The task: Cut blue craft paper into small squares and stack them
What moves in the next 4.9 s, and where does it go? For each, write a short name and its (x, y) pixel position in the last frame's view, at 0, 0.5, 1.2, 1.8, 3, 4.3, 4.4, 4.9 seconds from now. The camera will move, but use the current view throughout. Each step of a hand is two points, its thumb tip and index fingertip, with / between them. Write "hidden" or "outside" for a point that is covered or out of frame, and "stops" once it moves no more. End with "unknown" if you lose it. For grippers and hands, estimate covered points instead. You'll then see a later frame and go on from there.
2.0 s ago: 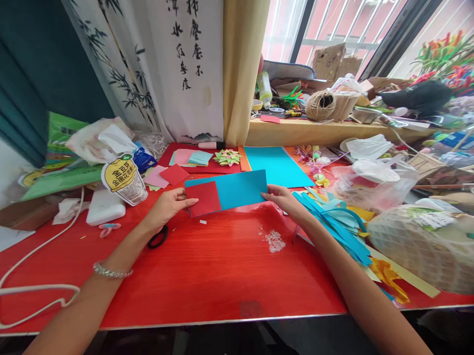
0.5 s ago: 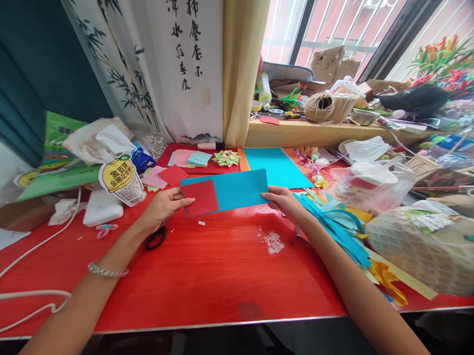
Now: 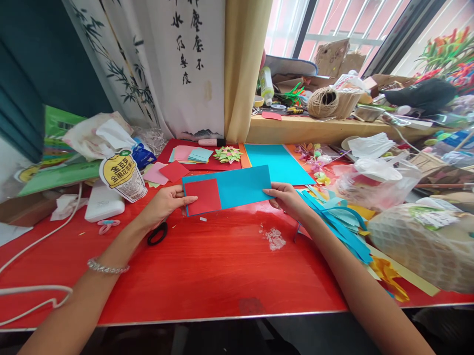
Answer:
right hand: (265, 191)/(269, 195) (261, 192)/(267, 200) (256, 196)/(256, 198) (261, 193)/(258, 192) (256, 200)/(248, 195) (256, 200)/(260, 205) (256, 199)/(260, 205) (258, 194)/(254, 175)

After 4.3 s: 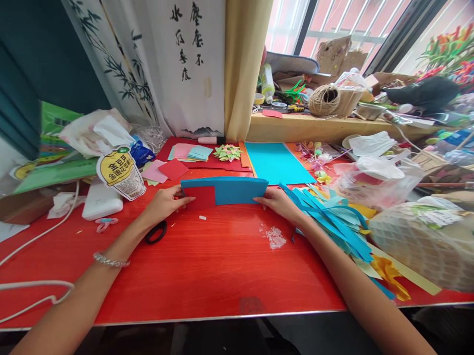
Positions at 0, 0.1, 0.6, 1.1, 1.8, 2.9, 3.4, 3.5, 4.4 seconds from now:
right hand: (256, 198)/(260, 203) (256, 198)/(260, 204) (258, 192)/(254, 173) (258, 189)/(256, 175) (254, 195)/(251, 201) (257, 195)/(262, 202) (255, 199)/(260, 204) (257, 200)/(259, 203) (262, 197)/(263, 197)

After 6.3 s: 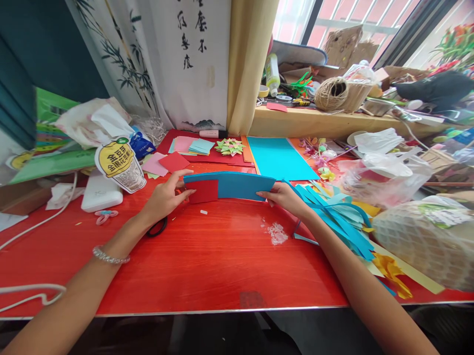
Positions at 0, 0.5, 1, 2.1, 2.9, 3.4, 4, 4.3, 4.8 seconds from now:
stack of blue paper strips: (230, 186) (232, 189) (232, 190) (232, 188) (247, 184) (253, 186) (253, 188) (252, 184) (193, 133)
red paper square: (202, 191) (204, 197) (203, 198) (205, 194) (215, 196) (218, 196) (219, 196) (216, 192) (163, 157)
left hand: (195, 191)/(193, 173) (198, 196)/(195, 190) (198, 197)/(198, 191) (200, 192)/(202, 179) (207, 194)/(205, 186) (215, 200)/(214, 195) (215, 201)/(218, 196) (215, 199)/(218, 195) (177, 169)/(178, 171)
right hand: (258, 194)/(268, 202) (262, 193)/(257, 193) (263, 193)/(261, 194) (263, 190)/(263, 189) (230, 207)/(234, 227) (231, 204)/(226, 219) (229, 205)/(226, 218) (228, 202)/(223, 216) (185, 220)/(178, 222)

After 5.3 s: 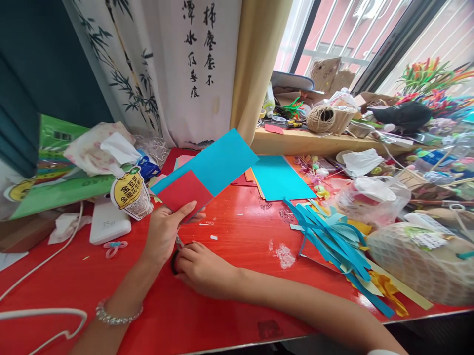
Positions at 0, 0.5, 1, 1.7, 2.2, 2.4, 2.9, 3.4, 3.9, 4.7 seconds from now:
stack of blue paper strips: (210, 171) (221, 189) (220, 189) (240, 190) (246, 200) stops
red paper square: (185, 194) (202, 204) (202, 203) (211, 211) (220, 218) stops
black-handled scissors: (178, 250) (235, 247) (246, 244) (255, 242) stops
left hand: (197, 206)/(196, 208) (209, 211)/(211, 219) (209, 210)/(210, 208) (219, 220)/(219, 225) (227, 227)/(229, 232) (226, 227)/(228, 234) stops
right hand: (175, 279)/(180, 273) (236, 256)/(233, 247) (252, 253)/(246, 242) (248, 253)/(238, 241) (246, 252)/(237, 242) (246, 251)/(238, 242) (245, 251)/(238, 243) (244, 252)/(245, 250) (242, 249)/(247, 252) (242, 246)/(252, 255)

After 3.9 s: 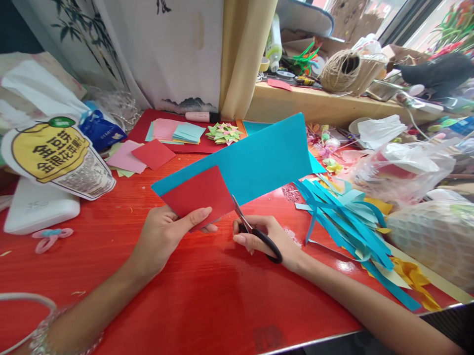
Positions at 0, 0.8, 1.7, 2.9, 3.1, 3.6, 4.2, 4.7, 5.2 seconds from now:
stack of blue paper strips: (238, 169) (238, 168) (236, 174) (236, 176) (236, 177) (236, 177) (238, 179) stops
red paper square: (199, 197) (199, 196) (202, 200) (203, 202) (203, 202) (203, 202) (205, 203) stops
left hand: (208, 211)/(211, 217) (209, 211)/(212, 220) (212, 212)/(214, 221) (214, 211)/(213, 234) (214, 212)/(211, 235) (214, 211)/(209, 237) (214, 212)/(210, 239) (216, 214)/(210, 240) (216, 215)/(211, 234)
right hand: (232, 239)/(239, 241) (232, 235)/(246, 244) (229, 232)/(235, 242) (227, 231)/(241, 245) (227, 232)/(244, 245) (226, 231)/(245, 246) (227, 229)/(244, 246) (227, 225)/(242, 245) (228, 224)/(244, 245)

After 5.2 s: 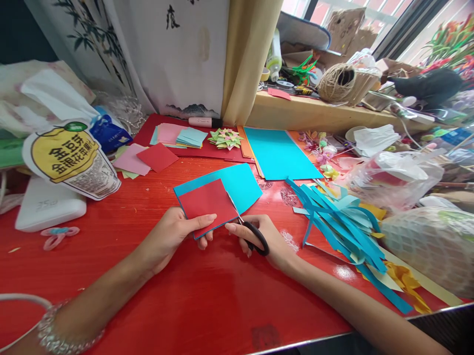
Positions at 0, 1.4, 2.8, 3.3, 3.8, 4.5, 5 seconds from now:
red paper square: (208, 207) (209, 210) (207, 208) (211, 214) stops
black-handled scissors: (244, 225) (245, 224) (250, 232) (250, 229) (254, 229) (248, 223) (247, 224)
left hand: (217, 216)/(213, 234) (218, 218)/(213, 237) (215, 217)/(209, 228) (220, 224)/(214, 238) (219, 224)/(212, 242) (218, 224)/(215, 234) (220, 225)/(212, 246)
right hand: (229, 224)/(244, 245) (226, 221)/(245, 246) (238, 227)/(243, 263) (237, 224)/(241, 259) (242, 238)/(261, 260) (241, 218)/(241, 252) (234, 223)/(244, 252)

